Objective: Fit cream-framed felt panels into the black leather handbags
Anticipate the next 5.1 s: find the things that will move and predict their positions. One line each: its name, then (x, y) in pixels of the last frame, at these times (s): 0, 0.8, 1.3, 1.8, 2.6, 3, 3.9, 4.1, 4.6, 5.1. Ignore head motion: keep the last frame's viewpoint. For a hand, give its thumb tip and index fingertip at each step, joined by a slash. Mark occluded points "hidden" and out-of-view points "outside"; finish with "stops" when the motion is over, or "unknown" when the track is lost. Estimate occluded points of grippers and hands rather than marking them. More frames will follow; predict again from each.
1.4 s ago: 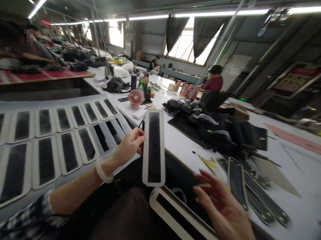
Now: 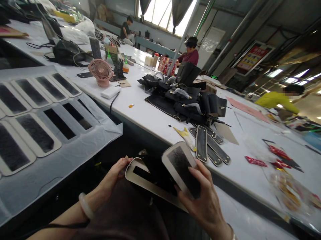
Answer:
cream-framed dark felt panel: (183, 171) (158, 179) (158, 179) (158, 180) (157, 179) (155, 179) (155, 178) (155, 178) (153, 177) (151, 177)
black leather handbag with cream rim: (153, 187) (150, 191) (151, 192) (151, 194) (151, 193) (151, 192) (154, 188) (155, 187) stops
left hand: (129, 158)/(135, 162) (130, 156)/(140, 160) (131, 156)/(145, 162) (132, 156)/(140, 161) unknown
right hand: (184, 184)/(189, 170) (170, 193)/(159, 173) (160, 192)/(151, 170) (156, 198)/(150, 173) (157, 188)/(148, 169) (153, 185)/(144, 172) (152, 182)/(143, 176) (142, 175)/(134, 164) (140, 177)/(134, 168) (137, 176)/(132, 164)

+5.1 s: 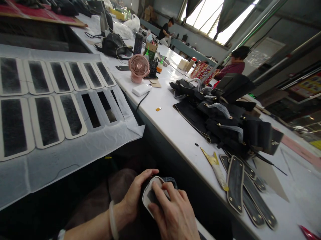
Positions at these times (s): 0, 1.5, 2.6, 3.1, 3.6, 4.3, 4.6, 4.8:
cream-framed dark felt panel: (173, 215) (184, 226) (191, 229) (184, 234) (177, 224) (172, 221) (171, 220) (174, 226)
black leather handbag with cream rim: (168, 217) hidden (165, 205) outside (178, 239) (172, 236) (172, 235) (173, 239)
left hand: (151, 172)/(157, 172) outside outside outside outside outside outside outside

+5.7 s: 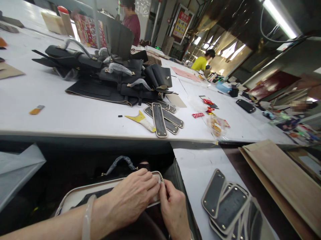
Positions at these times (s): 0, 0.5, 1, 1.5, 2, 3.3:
cream-framed dark felt panel: (113, 199) (109, 197) (109, 197) (114, 200) (100, 220) (117, 204)
black leather handbag with cream rim: (114, 193) (112, 192) (111, 190) (113, 205) (113, 211) (116, 200)
left hand: (152, 200)/(158, 191) (149, 199)/(160, 188) (151, 200)/(159, 188) (104, 168)/(116, 159) (60, 203)/(83, 188) (55, 214)/(79, 193)
right hand: (163, 183)/(157, 185) (162, 185)/(157, 190) (161, 178)/(155, 172) (158, 174)/(157, 164) (71, 224)/(52, 227) (68, 217)/(58, 231)

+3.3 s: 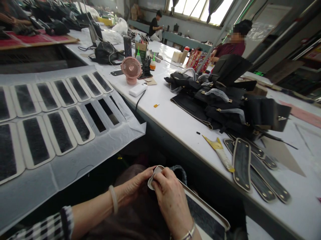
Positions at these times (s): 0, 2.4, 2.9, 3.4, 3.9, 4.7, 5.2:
black leather handbag with cream rim: (188, 203) (191, 197) (192, 198) (182, 193) (191, 212) (188, 202) (186, 198)
left hand: (153, 171)/(160, 169) (216, 215)/(215, 218) (212, 212)/(216, 220) (209, 213)/(214, 218) (206, 201)/(210, 206) unknown

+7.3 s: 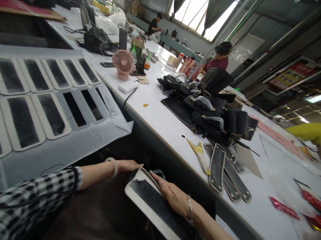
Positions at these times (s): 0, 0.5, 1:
left hand: (149, 165)/(142, 172) (147, 171)/(143, 179) unknown
right hand: (158, 179)/(151, 172) (147, 170)/(140, 164) (147, 173)/(141, 164)

